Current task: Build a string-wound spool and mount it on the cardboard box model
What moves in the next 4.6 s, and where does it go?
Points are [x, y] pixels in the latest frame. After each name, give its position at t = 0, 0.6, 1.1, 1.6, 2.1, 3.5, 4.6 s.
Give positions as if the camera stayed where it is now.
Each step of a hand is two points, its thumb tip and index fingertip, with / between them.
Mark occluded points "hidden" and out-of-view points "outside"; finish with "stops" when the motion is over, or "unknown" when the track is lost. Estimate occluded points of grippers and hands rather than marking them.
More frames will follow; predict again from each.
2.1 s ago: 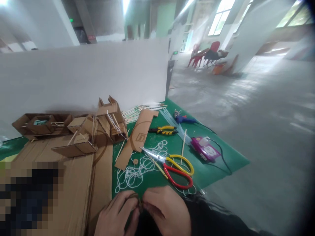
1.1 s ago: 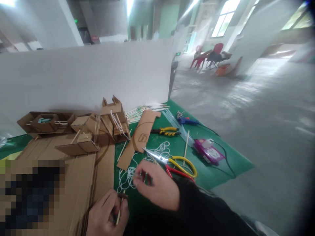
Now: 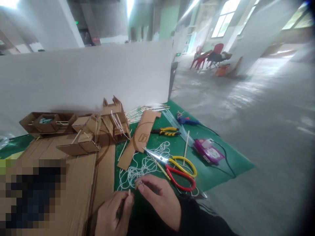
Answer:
wooden stick spool with cardboard discs: [127, 197] [132, 200] [132, 198] [128, 195] [128, 185] [136, 197] [134, 194]
small cardboard disc: [138, 184] [135, 189] [135, 192] [136, 194] stops
left hand: [130, 197]/[132, 200] [134, 199]/[135, 209] [132, 197]/[132, 206] [128, 196]/[131, 194] [122, 192]/[123, 184] [132, 197]/[133, 199] [131, 193]/[133, 201]
right hand: [138, 185]/[135, 186] [140, 191]/[130, 187] [141, 195]/[132, 191] [139, 197]/[136, 191] [141, 193]/[139, 191] [141, 193]/[142, 195] [139, 193]/[140, 196]

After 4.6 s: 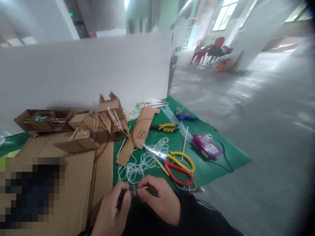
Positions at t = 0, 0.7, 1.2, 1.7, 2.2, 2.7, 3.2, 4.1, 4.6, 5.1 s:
wooden stick spool with cardboard discs: [132, 191] [125, 183] [128, 177] [127, 188] [129, 195] [129, 195] [136, 191] [135, 189] [139, 189] [140, 188]
small cardboard disc: [135, 191] hidden hidden [148, 181] [145, 184] [144, 187] [139, 191] [138, 189] [142, 187] [143, 188]
left hand: [129, 190]/[131, 197] [120, 180]/[126, 189] [131, 174]/[133, 175] [122, 187]/[128, 187] [121, 195]/[127, 198] [123, 195]/[128, 198] [130, 191]/[135, 194] [131, 192]/[131, 190] [135, 193]/[133, 190] [134, 193]/[133, 190]
right hand: [137, 190]/[138, 192] [138, 189]/[140, 188] [133, 203]/[129, 193] [149, 188]/[145, 175] [147, 192]/[144, 176] [145, 196]/[143, 181] [138, 201]/[138, 188] [144, 186]/[145, 187] [144, 185]/[144, 189] [146, 179]/[149, 194]

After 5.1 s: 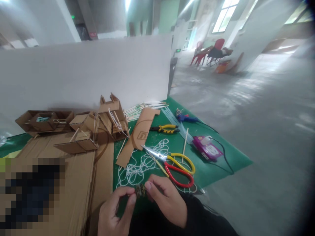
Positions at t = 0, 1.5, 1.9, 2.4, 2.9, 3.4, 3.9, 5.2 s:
wooden stick spool with cardboard discs: [140, 190] [141, 187] [141, 186] [139, 186] [137, 188] [137, 189] [127, 141] [118, 95]
small cardboard disc: [143, 189] [144, 186] [143, 185] [142, 185] [140, 188] [139, 189] [130, 140] [122, 94]
left hand: [134, 195]/[133, 192] [133, 192]/[132, 189] [132, 191]/[131, 189] [131, 190]/[130, 188] [131, 192]/[133, 190] [133, 192]/[134, 193] [117, 146]/[119, 142] [110, 99]/[112, 96]
right hand: [145, 181]/[149, 196] [148, 179]/[149, 189] [149, 180]/[147, 180] [146, 183]/[145, 184] [141, 186]/[141, 186] [140, 188]/[141, 187] [132, 138]/[133, 138] [127, 95]/[122, 93]

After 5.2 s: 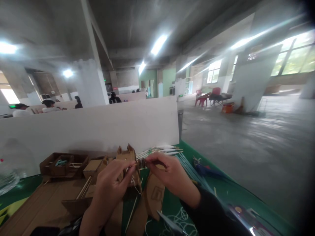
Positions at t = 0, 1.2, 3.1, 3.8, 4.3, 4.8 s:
wooden stick spool with cardboard discs: [141, 163] [141, 165] [140, 218] [142, 222] stops
blue hot glue gun: [206, 170] [206, 170] hidden [190, 223] [186, 224] [185, 223]
left hand: [133, 168]/[136, 164] [134, 170]/[138, 169] [142, 223]/[142, 211] [142, 226]/[146, 208] stops

